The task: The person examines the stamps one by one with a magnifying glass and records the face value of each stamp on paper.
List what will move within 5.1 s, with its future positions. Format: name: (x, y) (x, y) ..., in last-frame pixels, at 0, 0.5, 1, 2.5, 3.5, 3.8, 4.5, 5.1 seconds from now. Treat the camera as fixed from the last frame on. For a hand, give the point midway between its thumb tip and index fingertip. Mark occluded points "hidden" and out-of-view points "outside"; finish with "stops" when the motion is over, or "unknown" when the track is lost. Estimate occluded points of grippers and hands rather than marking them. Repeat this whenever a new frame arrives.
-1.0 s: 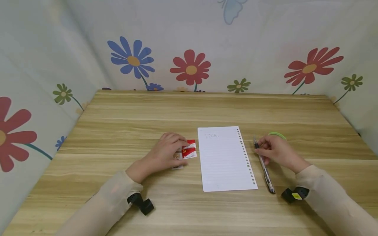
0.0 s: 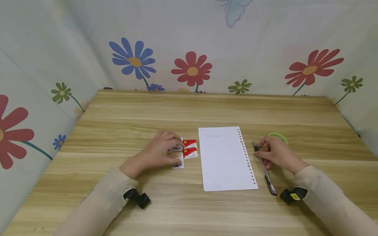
green magnifying glass: (285, 147) (285, 147) (285, 147) (286, 150) (265, 122) (245, 120) (196, 130) (179, 140)
left hand: (179, 154) (173, 150) (164, 146) stops
right hand: (251, 150) (252, 150) (264, 144) (285, 156) (265, 130) (247, 127) (204, 135) (188, 142)

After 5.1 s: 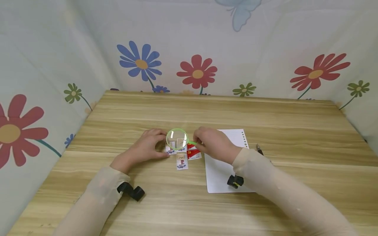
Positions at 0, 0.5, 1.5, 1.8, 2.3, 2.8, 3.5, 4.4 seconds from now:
green magnifying glass: (188, 142) (185, 149) (184, 150) (186, 145) (196, 138) (209, 132) (239, 132) (276, 145)
left hand: (166, 147) (165, 147) (165, 147) (166, 145) (171, 141) (181, 140) (196, 145) (205, 149)
right hand: (193, 144) (190, 149) (189, 149) (192, 147) (199, 142) (213, 138) (241, 140) (275, 152)

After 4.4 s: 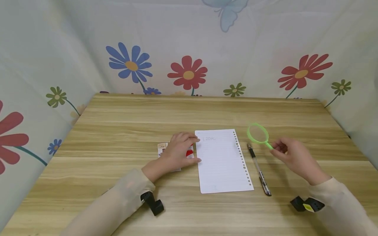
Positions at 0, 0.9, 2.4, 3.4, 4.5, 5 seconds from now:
black and clear pen: (259, 169) (259, 169) (259, 169) (259, 169) (260, 168) (262, 157)
green magnifying glass: (266, 142) (280, 154) (283, 155) stops
right hand: (265, 149) (279, 161) (279, 153) (250, 154) (246, 156) (250, 149)

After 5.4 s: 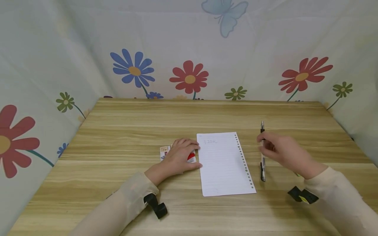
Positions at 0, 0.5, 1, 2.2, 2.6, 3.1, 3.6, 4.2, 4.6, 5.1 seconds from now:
black and clear pen: (263, 151) (259, 147) (252, 145) (274, 124) (273, 125) (264, 125) (250, 127) (236, 131) (236, 133) (242, 135)
right hand: (253, 146) (254, 145) (251, 142) (248, 131) (246, 131) (235, 130) (221, 133) (209, 135) (211, 138) (217, 138)

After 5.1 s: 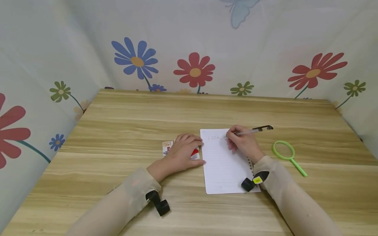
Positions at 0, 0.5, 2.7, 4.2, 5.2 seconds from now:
black and clear pen: (247, 132) (249, 135) (250, 133) (254, 131) (257, 132)
right hand: (222, 135) (224, 134) (227, 134) (230, 134) (234, 133)

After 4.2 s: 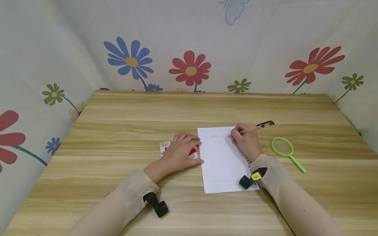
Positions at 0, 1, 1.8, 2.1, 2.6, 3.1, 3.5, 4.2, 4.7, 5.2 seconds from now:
black and clear pen: (252, 129) (255, 130) (255, 130) (254, 129) (255, 128) (261, 127) (261, 126) (263, 124) (265, 124) (262, 131)
right hand: (228, 132) (232, 131) (232, 131) (231, 132) (234, 132) (236, 128) (237, 124) stops

